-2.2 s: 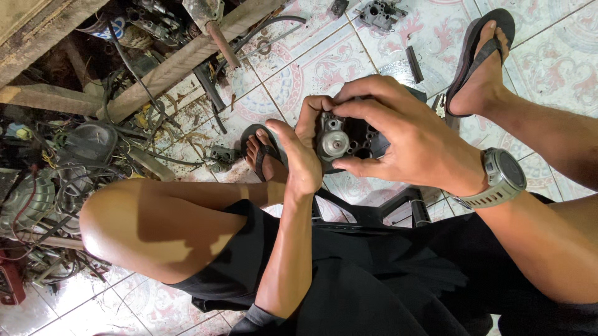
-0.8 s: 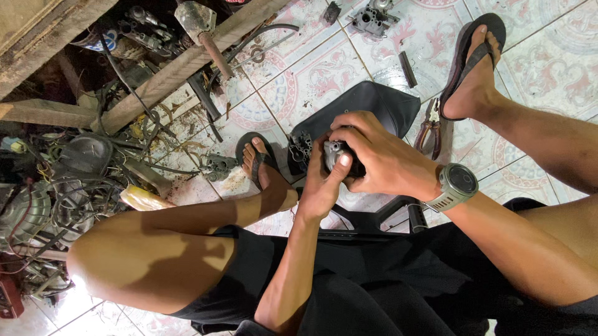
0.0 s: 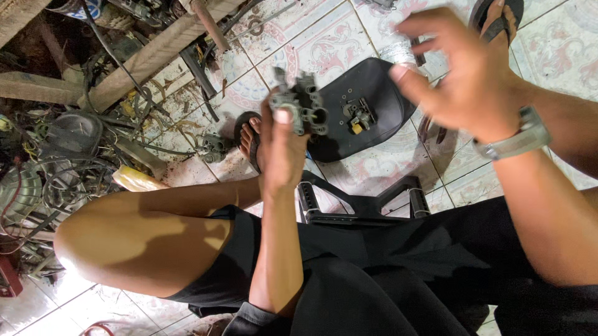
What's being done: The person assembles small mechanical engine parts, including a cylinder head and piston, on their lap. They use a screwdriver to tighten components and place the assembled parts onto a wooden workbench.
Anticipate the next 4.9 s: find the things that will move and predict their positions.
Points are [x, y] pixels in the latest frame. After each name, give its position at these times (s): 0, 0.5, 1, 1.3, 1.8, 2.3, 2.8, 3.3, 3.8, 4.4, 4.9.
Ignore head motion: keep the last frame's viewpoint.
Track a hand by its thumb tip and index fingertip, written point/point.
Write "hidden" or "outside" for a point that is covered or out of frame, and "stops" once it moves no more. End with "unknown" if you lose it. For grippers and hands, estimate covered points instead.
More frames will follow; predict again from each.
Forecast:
grey carburetor with round silver cap: [299, 105] [241, 116] [218, 122] [217, 126] [230, 124] [340, 137] [319, 131] [316, 135] [320, 133] stops
dark grey carburetor body with open bores: [298, 130] [298, 130] [298, 130] [293, 134] [326, 104] [314, 116] hidden hidden hidden hidden hidden
left hand: [282, 121]/[280, 91] [199, 138]/[231, 100] [174, 138]/[203, 110] [178, 143]/[205, 113] [193, 137]/[216, 112] [315, 132]/[330, 120] [280, 129]/[301, 114] [272, 129]/[307, 107] [277, 127]/[313, 109] [281, 114]/[310, 107] [282, 117]/[309, 103]
right hand: [398, 69]/[398, 37] [404, 71]/[397, 71] [327, 139]/[331, 119] [310, 149]/[303, 121] [340, 121]/[348, 97] [341, 108]/[343, 99] [329, 77]/[322, 74] [321, 164]/[297, 116] [322, 162]/[303, 118] [323, 160]/[301, 114] [322, 161]/[307, 114]

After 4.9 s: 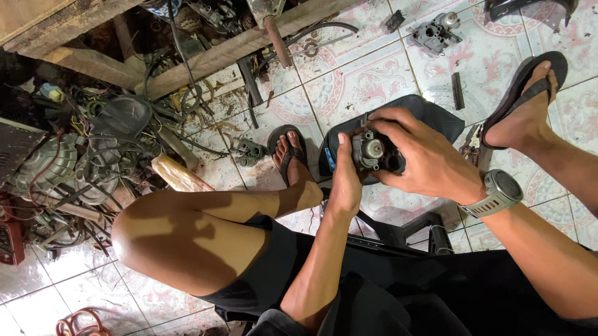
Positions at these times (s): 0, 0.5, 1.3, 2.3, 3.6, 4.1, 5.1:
grey carburetor with round silver cap: [377, 150] [378, 151] [369, 148] [370, 148] [326, 144] [334, 143] [338, 140]
left hand: [345, 133]/[366, 125] [346, 135]/[368, 126] [338, 132]/[358, 122] [337, 128]/[359, 123] [297, 131]/[315, 124] [286, 141]/[317, 125] [305, 136]/[320, 124]
right hand: [374, 180]/[371, 134] [378, 178]/[372, 133] [369, 174]/[362, 131] [368, 174]/[365, 131] [328, 173]/[318, 127] [333, 171]/[321, 127] [333, 153]/[331, 145]

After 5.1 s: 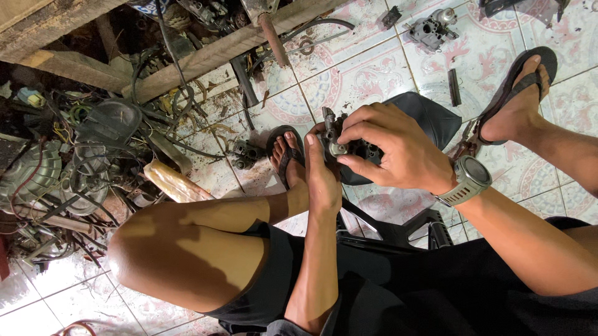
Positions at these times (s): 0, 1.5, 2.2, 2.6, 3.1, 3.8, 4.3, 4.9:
grey carburetor with round silver cap: [344, 143] [351, 137] [355, 136] [357, 134] [359, 135] [354, 149] [366, 156] [322, 86]
left hand: [309, 139]/[322, 125] [328, 141]/[332, 131] [334, 139]/[337, 131] [340, 140]/[343, 133] [341, 141]/[342, 132] [315, 139]/[338, 123] [312, 125]/[350, 107] outside/[342, 19]
right hand: [342, 158]/[340, 150] [354, 153]/[356, 160] [366, 151]/[362, 154] [372, 150]/[366, 155] [370, 156]/[371, 157] [438, 94]/[426, 115] [387, 149]/[357, 129] [346, 91]/[331, 59]

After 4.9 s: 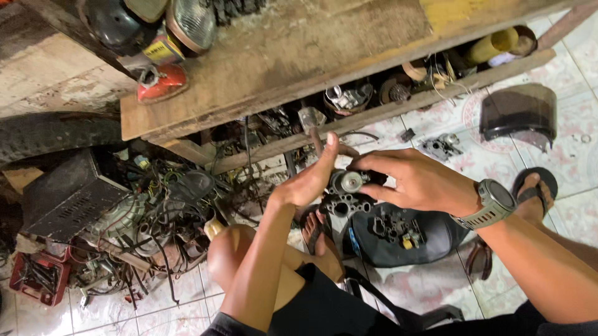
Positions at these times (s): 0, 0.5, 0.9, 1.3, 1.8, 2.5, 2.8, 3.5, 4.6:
grey carburetor with round silver cap: [349, 189] [300, 37] outside outside outside outside outside hidden hidden
left hand: [337, 130]/[364, 152] [241, 29]/[259, 51] [257, 34]/[251, 52] [257, 57]/[260, 53] [251, 62]/[255, 59] [278, 69]/[297, 94] [328, 118]/[380, 125] [346, 196]/[357, 195] [400, 248]/[371, 224]
right hand: [363, 192]/[356, 175] [316, 34]/[325, 35] outside outside outside [308, 81]/[296, 63] [380, 134]/[381, 101] [483, 220]/[473, 214] [436, 250]/[433, 247]

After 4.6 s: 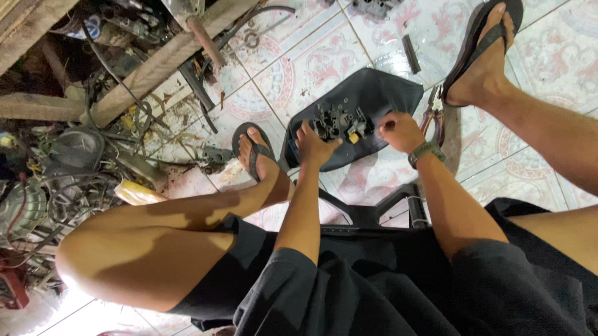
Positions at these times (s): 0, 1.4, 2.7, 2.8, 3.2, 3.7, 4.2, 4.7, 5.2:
dark grey carburetor body with open bores: [329, 124] [312, 102] [316, 127] [317, 126] [312, 129] [309, 117] [273, 116] [282, 116] [298, 113]
metal carburetor bowl with yellow float: [356, 129] [402, 77] [328, 157] [328, 158] [327, 147] [297, 133] [260, 135] [267, 133] [279, 132]
left hand: [340, 142]/[307, 123] [330, 115]/[296, 105] [287, 141]/[313, 116] [284, 141]/[312, 116] [276, 146]/[310, 114] [288, 135]/[278, 112] [236, 136]/[253, 107] [242, 132]/[262, 110] [247, 127]/[280, 112]
right hand: [382, 131]/[379, 128] [409, 81]/[417, 82] [327, 177]/[339, 140] [324, 178]/[334, 141] [320, 173]/[328, 140] [389, 79]/[382, 63] [353, 122]/[352, 118] [352, 119]/[355, 116] [349, 138]/[344, 128]

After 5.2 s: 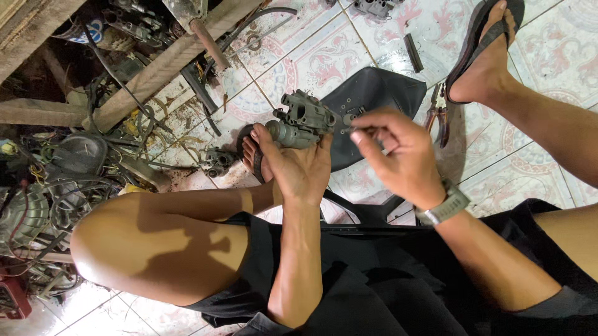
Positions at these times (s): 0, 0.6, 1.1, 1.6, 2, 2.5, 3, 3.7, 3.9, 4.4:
dark grey carburetor body with open bores: [306, 114] [314, 118] [313, 119] [309, 119] [311, 120] [309, 120] [318, 119] [320, 110] [316, 116] [312, 118]
metal carburetor bowl with yellow float: [288, 133] [292, 138] [291, 140] [290, 141] [291, 142] [292, 142] [302, 141] [310, 125] [310, 130] [303, 132]
small metal screw: [353, 130] [344, 138] [339, 136] [340, 135] [344, 133] [341, 136] hidden hidden hidden hidden
left hand: [256, 128]/[288, 113] [259, 133]/[294, 117] [262, 136]/[289, 118] [265, 142]/[289, 106] [270, 145]/[280, 108] [271, 145]/[282, 112] [277, 139]/[300, 108] [296, 122]/[301, 113] [295, 120]/[297, 115] [285, 123]/[298, 118]
right hand: [359, 137]/[354, 127] [350, 147]/[355, 137] [343, 146]/[348, 137] [341, 141]/[347, 138] [345, 138]/[344, 146] [343, 140]/[340, 154] [349, 140]/[346, 155] [349, 129]/[347, 145] [342, 130]/[342, 146] [333, 138]/[334, 147]

